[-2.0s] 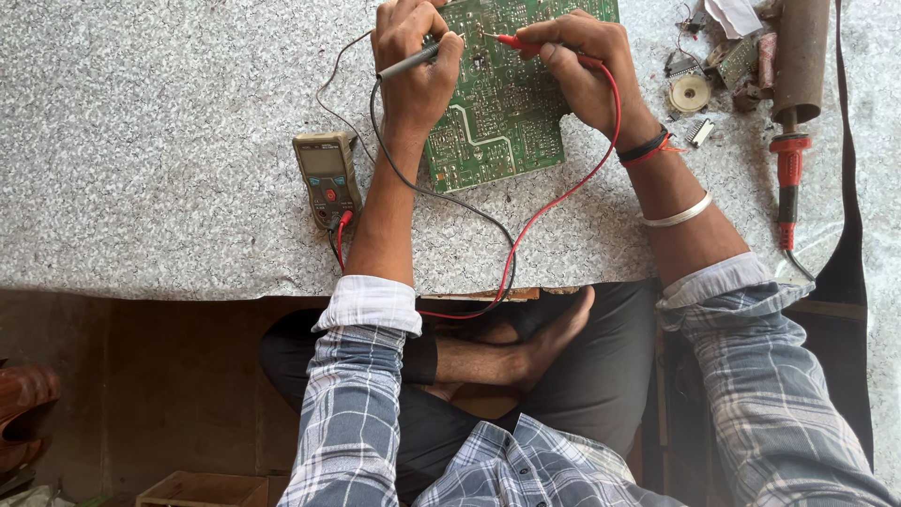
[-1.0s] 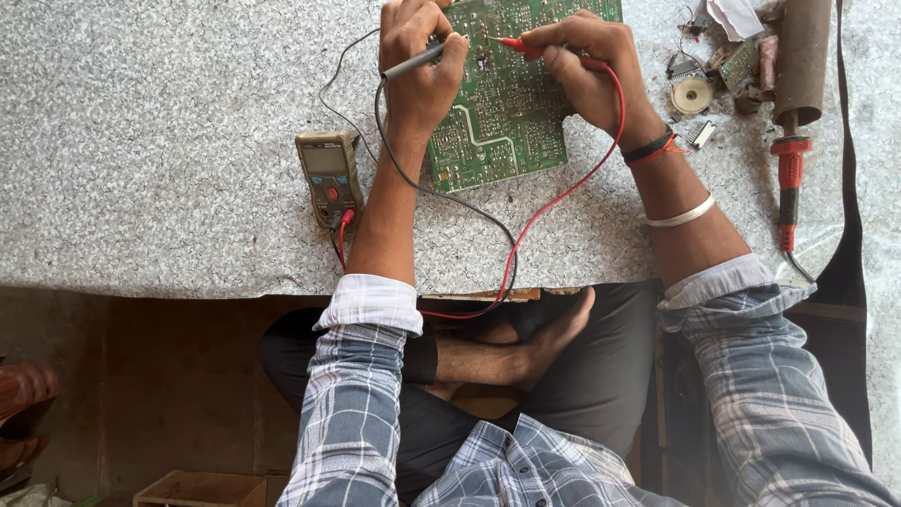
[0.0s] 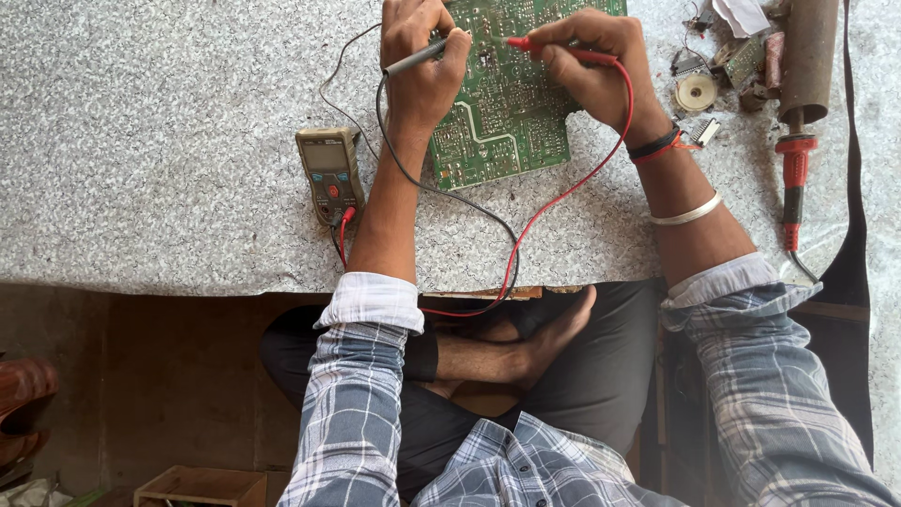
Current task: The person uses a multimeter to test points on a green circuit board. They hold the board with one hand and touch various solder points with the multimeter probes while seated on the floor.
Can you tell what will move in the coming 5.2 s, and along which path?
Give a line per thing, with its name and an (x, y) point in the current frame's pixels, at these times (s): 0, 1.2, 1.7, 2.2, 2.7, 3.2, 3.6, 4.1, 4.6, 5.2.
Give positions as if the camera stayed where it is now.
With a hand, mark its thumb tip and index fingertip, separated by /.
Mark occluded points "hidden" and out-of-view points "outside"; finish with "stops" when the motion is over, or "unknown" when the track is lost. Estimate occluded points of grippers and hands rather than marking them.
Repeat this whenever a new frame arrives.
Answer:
red multimeter probe: (549, 49) (630, 7) (673, 6) (666, 21) (553, 64) (565, 44) (546, 67) (565, 55) (517, 55) (520, 45)
right hand: (549, 57)/(532, 46) outside/(618, 10) outside/(625, 4) outside/(626, 3) (531, 73)/(539, 60) (541, 51)/(541, 39) (527, 76)/(528, 61) (529, 69)/(517, 27) (519, 108)/(503, 72) (520, 103)/(504, 69)

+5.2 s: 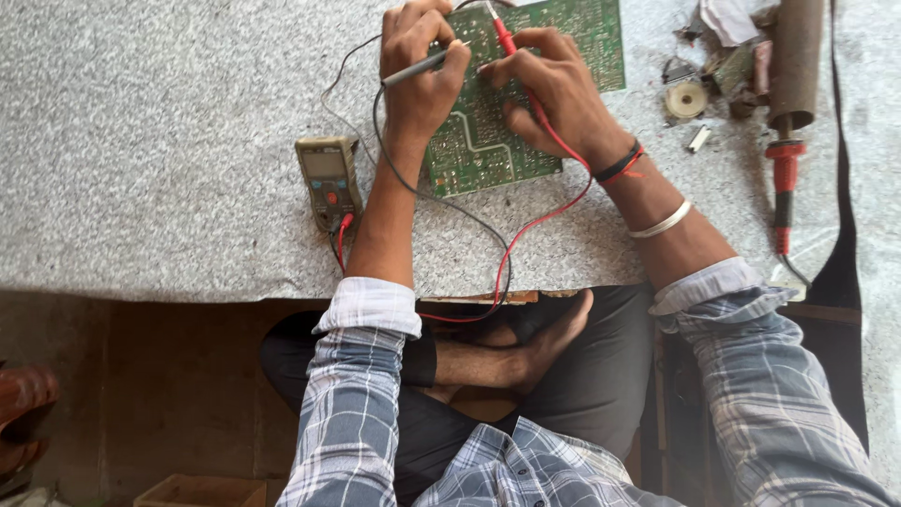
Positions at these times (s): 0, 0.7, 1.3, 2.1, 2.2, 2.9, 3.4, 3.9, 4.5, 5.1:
red multimeter probe: (514, 56) (506, 53) (484, 29) (477, 29) (478, 29) (521, 23) outside outside (636, 19) (630, 22)
gray-black multimeter probe: (421, 65) (417, 68) (412, 65) (409, 64) (410, 64) (407, 66) (410, 65) (427, 56) (445, 38) (431, 35)
left hand: (452, 44)/(443, 51) (448, 47)/(444, 53) (444, 44)/(440, 51) (445, 45)/(439, 51) (446, 45)/(440, 52) (442, 46)/(438, 54) (446, 43)/(442, 53) (457, 33)/(448, 38) outside/(468, 27) (459, 1)/outside
right hand: (515, 112)/(499, 79) (506, 111)/(496, 75) (476, 67)/(486, 56) (476, 75)/(475, 60) (477, 72)/(478, 61) (492, 63)/(509, 60) outside outside outside outside

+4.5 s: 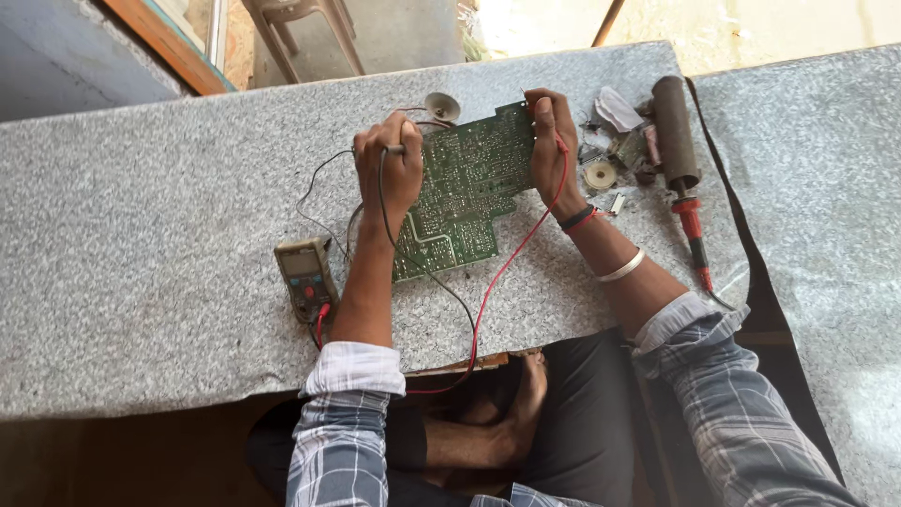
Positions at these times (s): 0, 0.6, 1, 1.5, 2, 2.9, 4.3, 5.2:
red multimeter probe: (546, 120) (542, 122) (543, 121) (544, 122) (507, 159) (476, 166) stops
gray-black multimeter probe: (396, 149) (383, 150) (352, 150) (351, 147) (360, 143) (364, 142) (354, 156) (370, 149)
left hand: (406, 120)/(414, 139) (403, 123)/(407, 114) (393, 121)/(389, 143) (390, 123)/(393, 140) (397, 117)/(393, 146) (397, 117)/(396, 143) (379, 127)/(404, 135) (401, 129)/(394, 151)
right hand: (544, 100)/(528, 97) (543, 104)/(524, 99) (543, 102)/(523, 97) (564, 114)/(545, 69) (490, 150)/(499, 143) (472, 173)/(465, 162) (469, 178)/(462, 161) (470, 168)/(470, 158)

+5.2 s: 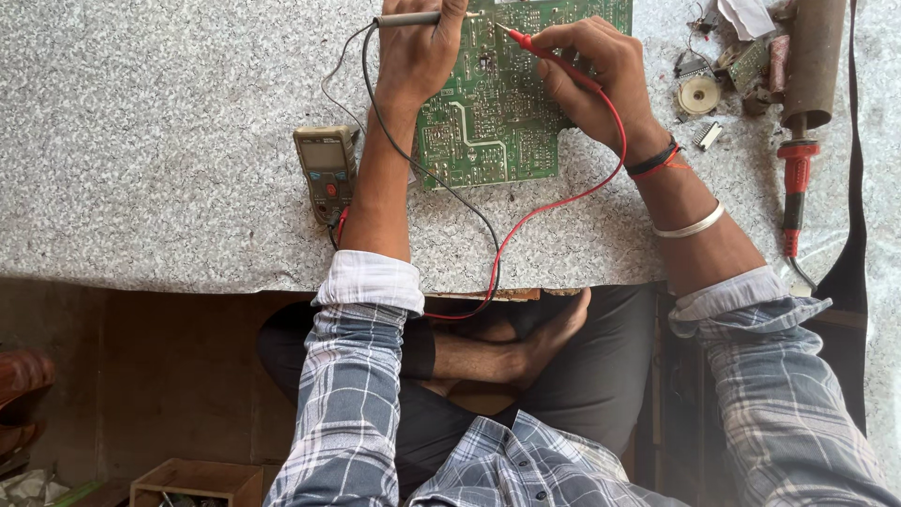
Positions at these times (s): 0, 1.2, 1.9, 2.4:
left hand: outside/(445, 26) outside/(469, 1) outside/(466, 2) outside/(462, 10)

